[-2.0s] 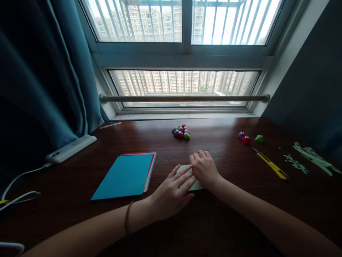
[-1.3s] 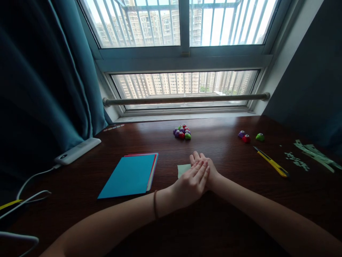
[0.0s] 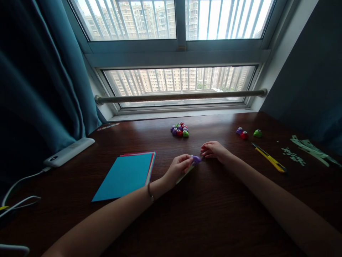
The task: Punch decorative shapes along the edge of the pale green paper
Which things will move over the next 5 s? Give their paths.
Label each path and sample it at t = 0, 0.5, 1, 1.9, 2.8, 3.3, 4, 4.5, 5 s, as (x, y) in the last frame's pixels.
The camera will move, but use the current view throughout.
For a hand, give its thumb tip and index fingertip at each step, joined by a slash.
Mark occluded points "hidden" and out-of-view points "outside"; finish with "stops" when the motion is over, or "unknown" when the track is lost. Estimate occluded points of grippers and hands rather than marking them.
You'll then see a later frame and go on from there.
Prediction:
pale green paper sheet: (185, 173) (186, 165) (186, 166) (198, 187) (187, 177) (181, 171) (189, 177) (198, 197) (199, 198)
purple craft punch: (196, 160) (185, 151) (191, 148) (206, 152) (212, 159) (211, 166) (209, 170) (202, 169) (202, 169)
left hand: (195, 159)/(197, 163) (183, 150)/(192, 155) (187, 153)/(193, 153) (194, 176)/(201, 166) unknown
right hand: (203, 147)/(202, 148) (191, 155)/(191, 151) (191, 154)/(190, 144) (203, 157)/(205, 149) (207, 163)/(207, 155) (212, 167)/(206, 164) (203, 175)/(201, 170) (219, 174)/(212, 167) (208, 182)/(203, 176)

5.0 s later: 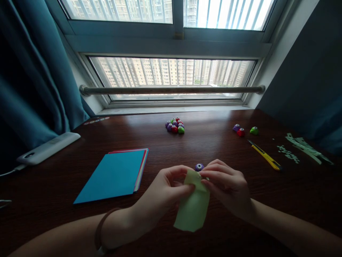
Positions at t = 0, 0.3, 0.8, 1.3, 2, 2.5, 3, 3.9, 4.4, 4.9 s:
pale green paper sheet: (193, 202) (191, 204) (191, 211) (191, 213) (200, 216) (199, 223) (212, 219) (212, 215) (206, 211) (207, 214)
left hand: (198, 187)/(201, 180) (200, 186)/(199, 187) (199, 190)/(199, 189) (199, 190)/(200, 188) (199, 185)/(200, 192) (198, 187)/(200, 199) (203, 189)/(202, 188) (197, 188)/(193, 199) (193, 180)/(190, 188) (200, 184)/(194, 192)
right hand: (204, 183)/(198, 178) (201, 186)/(195, 183) (203, 184)/(199, 188) (204, 184)/(202, 187) (206, 194)/(202, 192) (210, 200)/(204, 203) (201, 186)/(202, 188) (201, 189)/(198, 179) (230, 139)/(230, 139) unknown

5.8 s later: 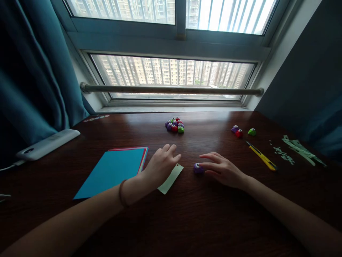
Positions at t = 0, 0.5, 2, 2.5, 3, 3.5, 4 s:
pale green paper sheet: (170, 178) (172, 160) (179, 162) (177, 160) (177, 161) (177, 163) (179, 163)
purple craft punch: (198, 168) (205, 155) (233, 131) stops
green craft punch: (181, 129) (181, 129) (182, 132) (198, 158) (195, 162) (194, 165) (192, 169)
left hand: (173, 161)/(178, 160) (178, 170)/(181, 170) (186, 176)/(180, 170) (186, 170)/(181, 169) (185, 173)/(188, 168) (187, 178)/(190, 173) (187, 180)/(191, 176)
right hand: (210, 171)/(201, 165) (212, 160)/(205, 160) (186, 134)/(184, 130) (203, 162)/(201, 153) (200, 166)/(199, 158) (200, 169)/(197, 162) (199, 172)/(195, 166)

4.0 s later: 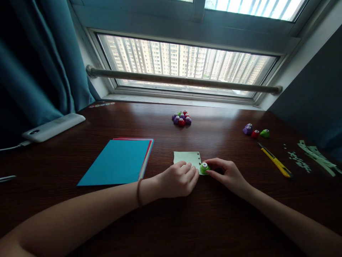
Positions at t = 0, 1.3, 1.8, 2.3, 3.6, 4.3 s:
green craft punch: (204, 168) (203, 170) (205, 173) (204, 175) (286, 132) hidden
left hand: (195, 178)/(198, 174) (202, 181)/(203, 161) (199, 179)/(208, 166) (198, 179)/(208, 165) (198, 175)/(203, 158) (198, 175)/(204, 159)
right hand: (208, 172)/(204, 164) (208, 175)/(204, 160) (208, 175)/(203, 168) (208, 179)/(202, 167) (283, 136)/(288, 132) unknown

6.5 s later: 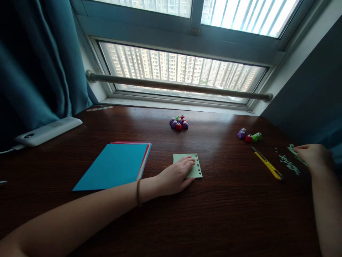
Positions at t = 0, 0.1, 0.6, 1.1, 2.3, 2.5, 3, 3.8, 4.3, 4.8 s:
pale green paper sheet: (188, 166) (188, 166) (191, 166) (197, 173) (197, 170) (196, 165) (194, 167) stops
purple craft punch: (185, 126) (185, 126) (185, 126) (184, 125) (212, 152) (212, 153) (211, 153) stops
left hand: (194, 179)/(198, 166) (194, 179)/(198, 166) (198, 183)/(197, 168) (196, 181)/(196, 167) (193, 168)/(194, 155) (192, 159)/(191, 159) stops

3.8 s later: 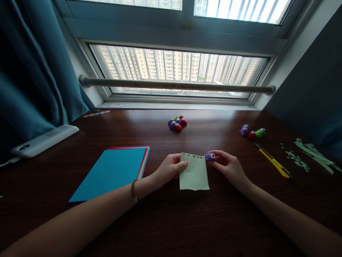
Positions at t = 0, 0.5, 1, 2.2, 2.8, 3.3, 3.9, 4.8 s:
pale green paper sheet: (194, 171) (193, 173) (193, 172) hidden (195, 176) (195, 181) stops
purple craft punch: (210, 157) (210, 156) (210, 156) (208, 158) (206, 163) stops
right hand: (210, 162)/(209, 153) (210, 162)/(209, 154) (210, 162)/(209, 154) (209, 164)/(207, 154) (208, 168)/(205, 159) (206, 170)/(202, 162) (206, 172)/(202, 161) (207, 170)/(204, 157)

